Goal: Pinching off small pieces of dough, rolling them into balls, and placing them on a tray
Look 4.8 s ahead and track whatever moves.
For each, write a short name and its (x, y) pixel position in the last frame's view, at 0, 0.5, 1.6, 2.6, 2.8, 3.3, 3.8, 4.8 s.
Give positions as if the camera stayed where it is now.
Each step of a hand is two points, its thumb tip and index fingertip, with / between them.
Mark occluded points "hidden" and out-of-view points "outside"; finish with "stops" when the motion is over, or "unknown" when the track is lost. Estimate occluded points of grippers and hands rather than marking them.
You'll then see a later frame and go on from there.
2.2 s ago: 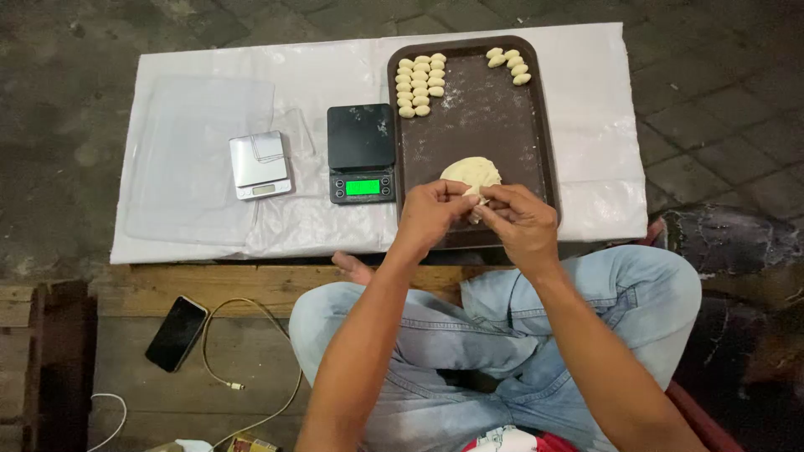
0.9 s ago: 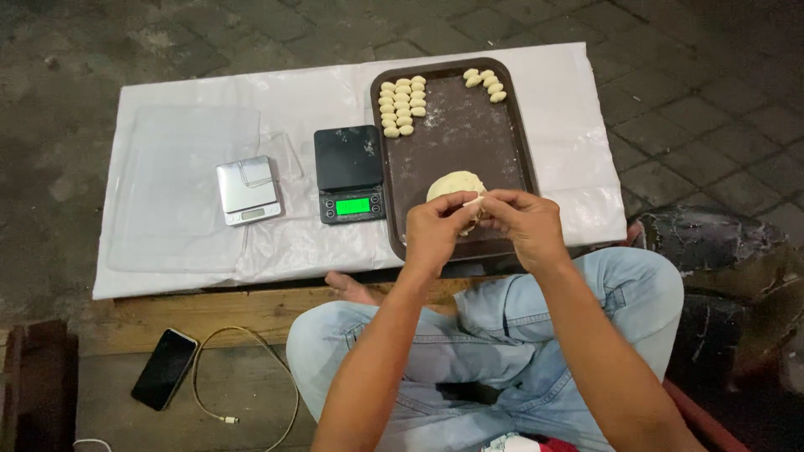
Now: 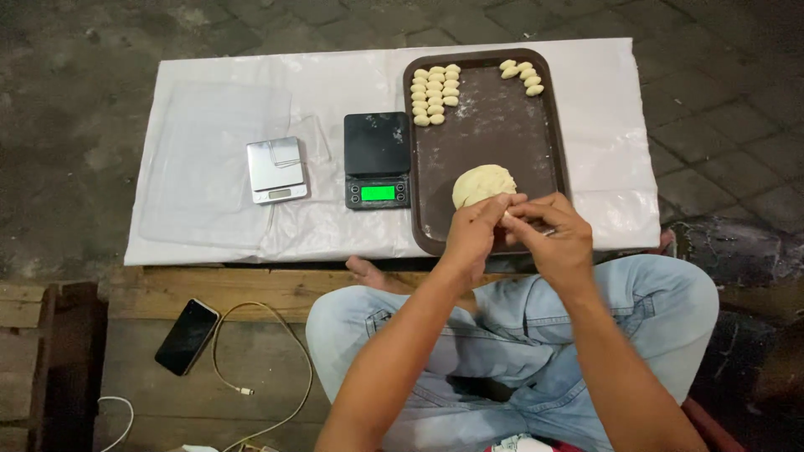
left hand: (508, 194)/(521, 193) (514, 205)/(544, 216) (503, 214)/(531, 213) (488, 214)/(513, 210) (515, 248)/(518, 237) (498, 219)/(513, 199) (497, 231)/(510, 201) (492, 205)/(521, 194)
right hand: (502, 220)/(510, 210) (514, 186)/(528, 133) (481, 299)/(491, 224) (508, 227)/(513, 183) (509, 221)/(525, 172) (519, 256)/(515, 204) (538, 241)/(532, 177) (521, 205)/(536, 161)

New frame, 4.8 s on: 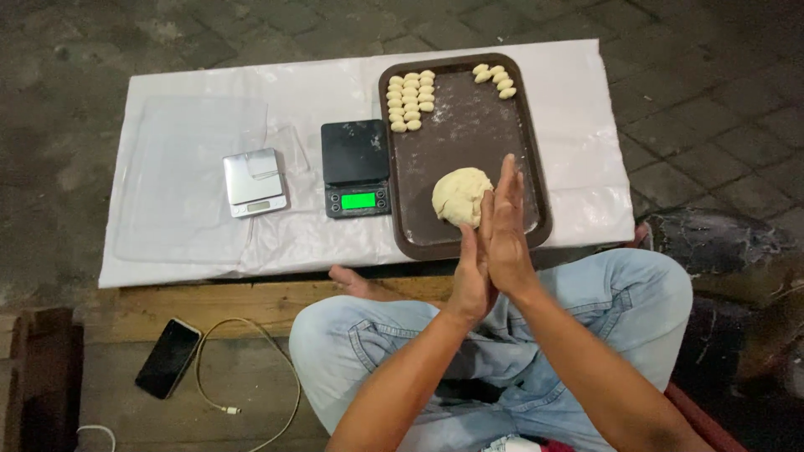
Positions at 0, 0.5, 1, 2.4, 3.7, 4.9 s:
small dough piece: hidden hidden hidden (457, 230) (426, 112) (430, 108)
left hand: (470, 207)/(500, 194) (450, 205)/(496, 183) (434, 207)/(479, 185) (439, 197)/(445, 161) (415, 190)/(427, 179) (489, 218)/(485, 178)
right hand: (499, 205)/(511, 161) (487, 189)/(504, 149) (457, 200)/(478, 156) (459, 237)/(460, 219) (430, 114)/(433, 109) (480, 192)/(481, 178)

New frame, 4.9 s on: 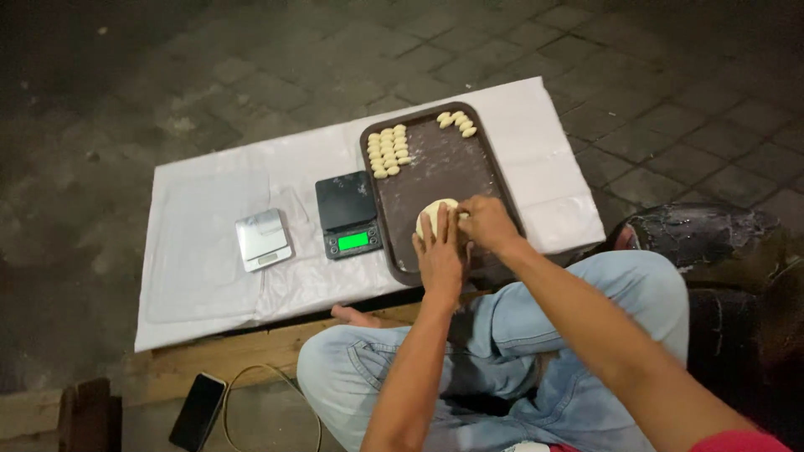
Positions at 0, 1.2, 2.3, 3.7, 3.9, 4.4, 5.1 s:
small dough piece: hidden (388, 177) (442, 192) (448, 189) (453, 195) hidden hidden
left hand: (464, 243)/(453, 209) (392, 183)/(386, 180) (448, 199)/(437, 191) (444, 188)/(441, 182) (444, 190)/(446, 191) (447, 201)/(468, 202) (450, 241)/(469, 232)
right hand: (456, 222)/(456, 210) (458, 174)/(453, 163) (449, 192)/(449, 178) (449, 194)/(448, 182) (457, 193)/(455, 188) (462, 204)/(449, 166) (450, 232)/(440, 182)

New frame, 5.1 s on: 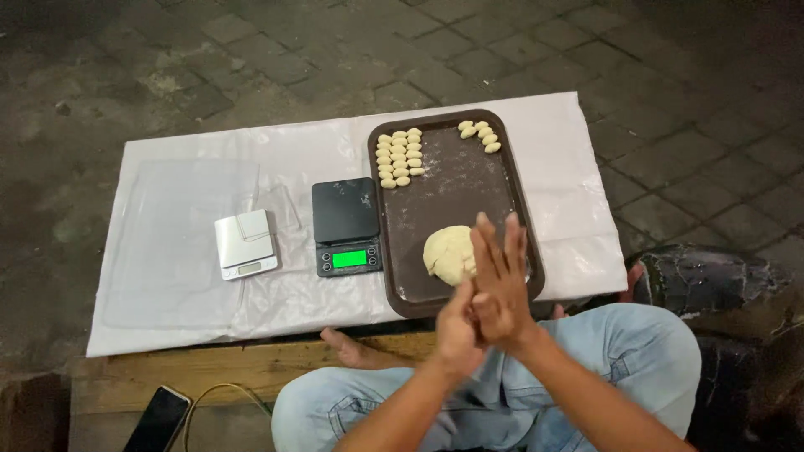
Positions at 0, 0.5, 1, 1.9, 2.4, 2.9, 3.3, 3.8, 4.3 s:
left hand: (467, 280)/(488, 269) (461, 270)/(488, 246) (464, 282)/(491, 263) (469, 282)/(490, 271) (472, 323)/(469, 275) (471, 299)/(469, 271) (440, 288)/(471, 256) (438, 294)/(472, 265) (443, 287)/(464, 254)
right hand: (484, 300)/(476, 231) (489, 308)/(496, 243) (465, 358)/(448, 277) (480, 317)/(487, 237) (479, 303)/(493, 239) (478, 292)/(486, 233) (499, 284)/(499, 225) (495, 282)/(497, 229) (485, 281)/(482, 227)

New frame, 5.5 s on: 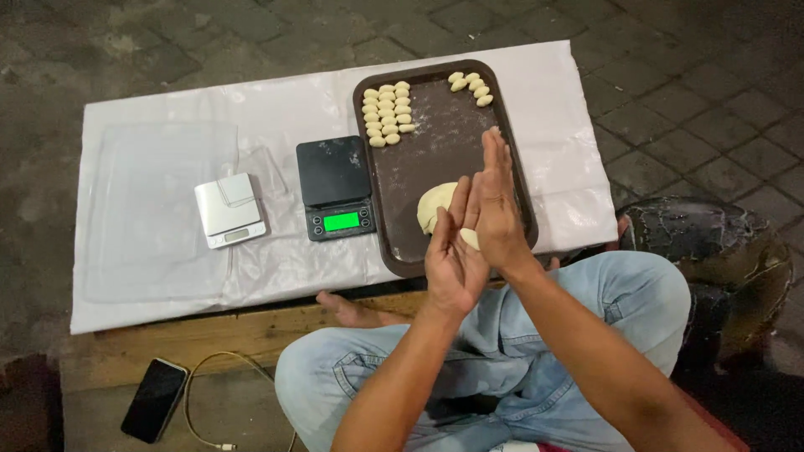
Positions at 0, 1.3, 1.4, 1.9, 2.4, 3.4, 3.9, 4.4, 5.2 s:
small dough piece: (470, 237) (461, 207) (466, 203) (430, 152) (405, 135) (411, 134) stops
small dough piece: hidden hidden hidden hidden hidden hidden hidden (482, 232) (433, 220)
left hand: (445, 211)/(462, 181) (438, 201)/(443, 182) (454, 205)/(454, 191) (407, 203)/(400, 189) (383, 199)/(385, 188) (435, 234)/(416, 213) (467, 254)/(487, 211) (476, 251)/(485, 215) (435, 224)/(434, 215)
right hand: (492, 175)/(487, 137) (460, 220)/(468, 201) (464, 215)/(471, 198) (431, 160)/(434, 145) (412, 142)/(409, 131) (493, 231)/(499, 207) (472, 222)/(479, 207) (482, 235)/(480, 224) (479, 227)/(489, 208)

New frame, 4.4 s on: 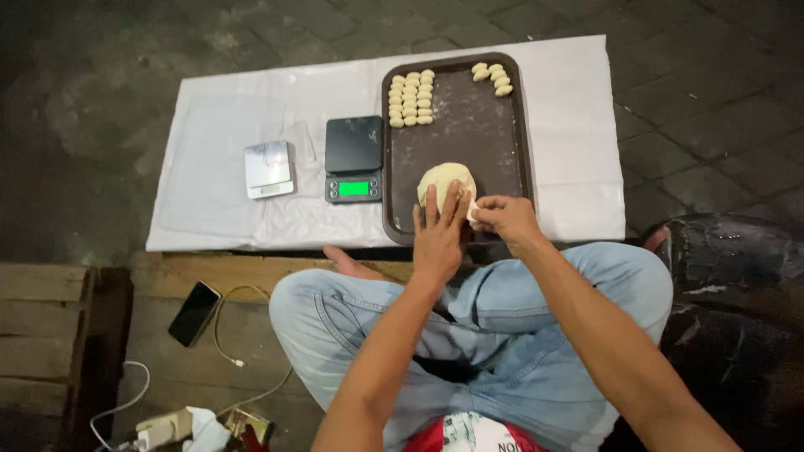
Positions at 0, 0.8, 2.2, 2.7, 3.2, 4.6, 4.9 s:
small dough piece: (474, 212) (422, 193) (367, 143) (368, 148) (460, 202) (465, 204) (470, 210)
left hand: (462, 228)/(469, 193) (422, 196)/(424, 188) (373, 150)/(363, 142) (370, 150)/(367, 152) (458, 207)/(458, 195) (461, 205)/(461, 203) (463, 204)/(467, 213)
right hand: (472, 214)/(474, 205) (469, 206)/(482, 190) (472, 198)/(472, 187) (472, 204)/(474, 188) (460, 207)/(466, 194) (469, 203)/(469, 198) (470, 209)/(469, 200)

